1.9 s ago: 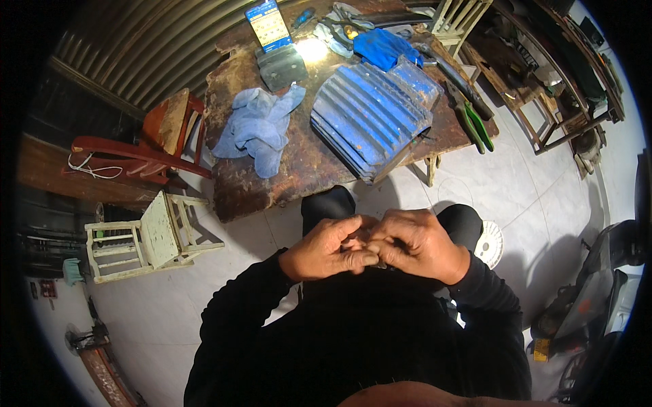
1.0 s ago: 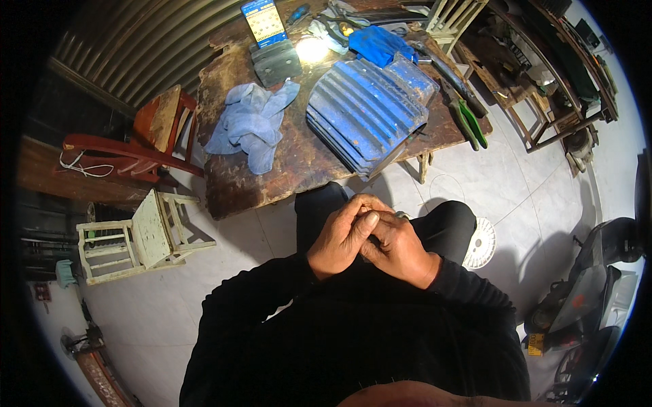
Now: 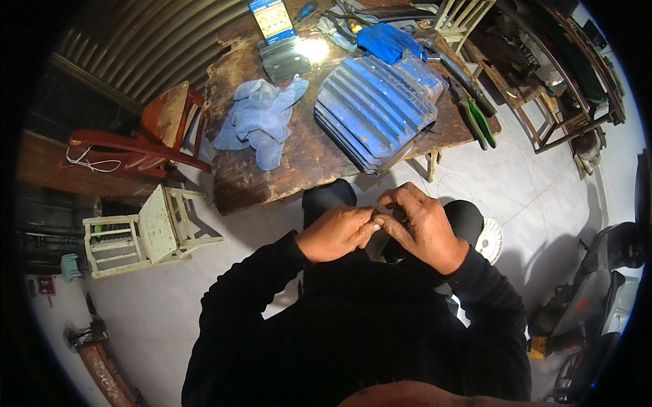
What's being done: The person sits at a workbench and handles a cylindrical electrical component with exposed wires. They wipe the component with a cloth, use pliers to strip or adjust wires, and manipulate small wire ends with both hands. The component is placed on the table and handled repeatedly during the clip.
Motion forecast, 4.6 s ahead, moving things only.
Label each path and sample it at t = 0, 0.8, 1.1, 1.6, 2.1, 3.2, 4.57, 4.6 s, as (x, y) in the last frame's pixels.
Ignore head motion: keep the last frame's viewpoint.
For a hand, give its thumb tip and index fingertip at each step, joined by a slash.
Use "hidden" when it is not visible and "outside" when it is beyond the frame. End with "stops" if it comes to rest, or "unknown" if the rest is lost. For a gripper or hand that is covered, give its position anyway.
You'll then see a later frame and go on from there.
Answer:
short thin copper wire: (375, 211) (375, 194) (376, 187) (369, 198) (372, 218) (376, 221) (383, 221) (383, 221)
left hand: (377, 227)/(370, 231) (368, 191)/(388, 194) (365, 189)/(389, 192) (364, 200)/(380, 207) (366, 210)/(377, 224) (380, 235)/(382, 233) (382, 220)/(371, 233) (383, 223)/(371, 234)
right hand: (380, 221)/(387, 207) (375, 218)/(378, 208) (385, 202)/(389, 195) (381, 220)/(378, 204) (377, 234)/(378, 206) (382, 229)/(386, 218) (388, 232)/(389, 231) (388, 236)/(388, 235)

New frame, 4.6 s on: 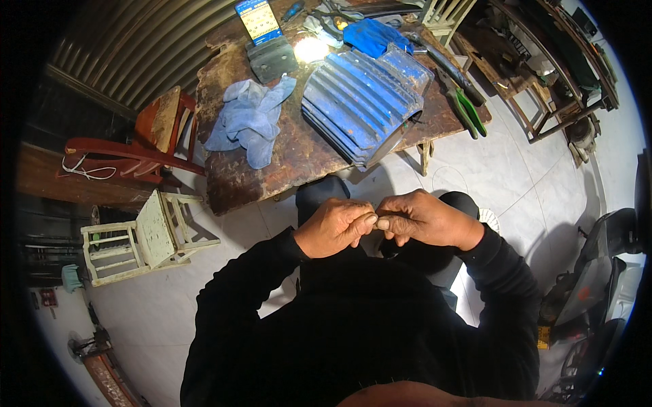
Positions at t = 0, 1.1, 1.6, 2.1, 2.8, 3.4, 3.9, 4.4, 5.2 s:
short thin copper wire: (375, 214) (378, 211) (378, 222) (371, 196) (352, 197) (357, 195) (356, 207) (356, 210) (363, 216)
left hand: (375, 215)/(363, 227) (368, 208)/(370, 233) (370, 225)/(373, 234) (362, 195)/(370, 201) (346, 193)/(355, 191) (348, 196)/(353, 203) (346, 205)/(346, 200) (349, 215)/(353, 205) (360, 228)/(356, 224)
right hand: (380, 228)/(381, 228) (392, 222)/(386, 211) (386, 215)/(383, 233) (379, 205)/(383, 200) (363, 208)/(363, 198) (366, 210)/(366, 198) (363, 211)/(363, 219) (364, 210)/(365, 220) (373, 217)/(366, 206)

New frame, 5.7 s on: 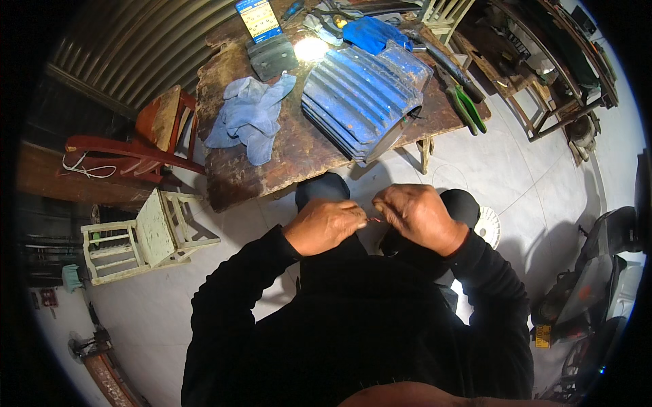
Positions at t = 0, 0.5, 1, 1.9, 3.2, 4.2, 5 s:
left hand: (359, 219)/(358, 215) (361, 216)/(357, 213) (361, 213)/(358, 221) (362, 231)/(363, 225) (362, 236)/(360, 230) (367, 232)/(366, 227) (359, 222)/(361, 216)
right hand: (381, 210)/(382, 205) (380, 203)/(378, 194) (374, 214)/(371, 192) (374, 228)/(379, 220) (370, 228)/(374, 238) (375, 221)/(382, 235) (371, 226)/(379, 224)

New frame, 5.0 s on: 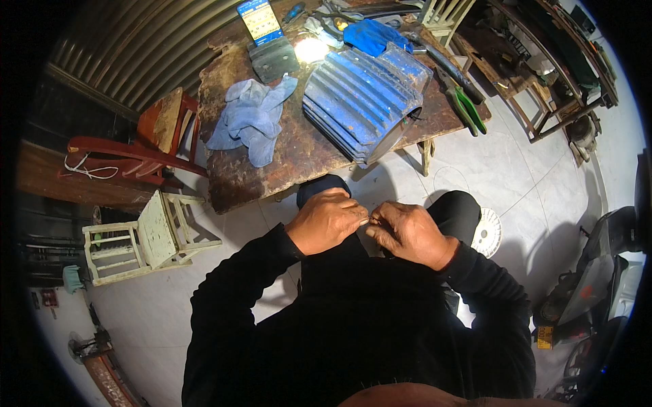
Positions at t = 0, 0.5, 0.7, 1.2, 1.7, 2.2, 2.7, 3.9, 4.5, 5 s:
short thin copper wire: (369, 220) (371, 215) (369, 221) (367, 222) (368, 219) (369, 223) (366, 226) (366, 233) (366, 234) (355, 215)
left hand: (360, 223)/(362, 217) (366, 220)/(365, 218) (366, 223)/(367, 231) (360, 226)/(359, 220) (361, 225)/(363, 221) (367, 225)/(366, 232) (363, 231)/(360, 233) (363, 228)/(360, 237) (358, 236)/(359, 229) (342, 217)/(341, 219)
right hand: (372, 227)/(380, 225) (373, 217)/(382, 223) (375, 225)/(382, 222) (370, 217)/(376, 231) (376, 223)/(384, 216) (376, 226)/(379, 217) (373, 228)/(384, 220) (375, 238)/(383, 226) (372, 230)/(371, 249) (370, 222)/(366, 217)

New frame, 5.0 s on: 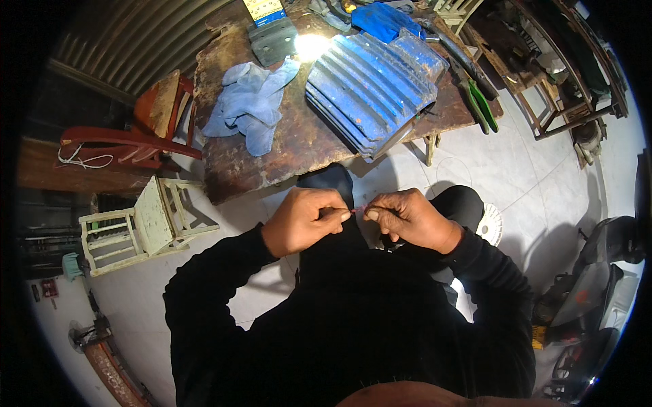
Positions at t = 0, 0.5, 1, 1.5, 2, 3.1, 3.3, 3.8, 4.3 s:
short thin copper wire: (358, 211) (287, 44) hidden hidden hidden hidden hidden hidden hidden
left hand: (343, 213)/(343, 214) (278, 53)/(278, 57) (298, 4)/(290, 6) (199, 36)/(189, 24) (188, 115)/(168, 91) (334, 345)/(363, 322) (360, 326)/(389, 296) (404, 284)/(421, 235) (449, 287)/(467, 229)
right hand: (373, 218)/(369, 212) (400, 210)/(399, 202) (420, 198)/(417, 195) (465, 170)/(461, 171) stops

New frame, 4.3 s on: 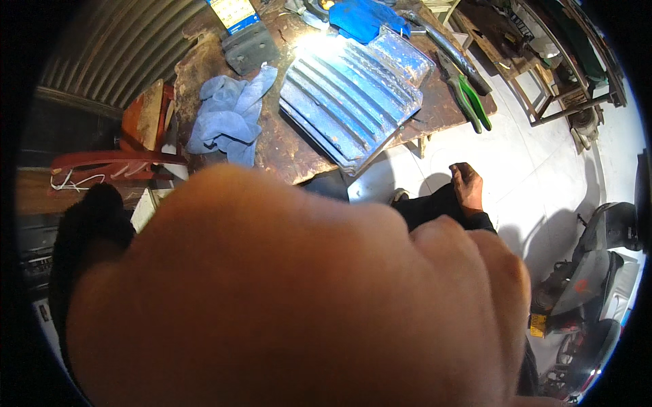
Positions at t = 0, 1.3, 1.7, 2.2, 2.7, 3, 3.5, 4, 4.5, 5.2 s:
left hand: (425, 322)/(446, 265) (421, 325)/(434, 279) (442, 319)/(456, 280) (434, 321)/(445, 286) (435, 314)/(443, 283) (435, 314)/(442, 285) (401, 338)/(407, 315) (386, 336)/(389, 317) (314, 285)/(302, 268) (414, 326)/(439, 334)

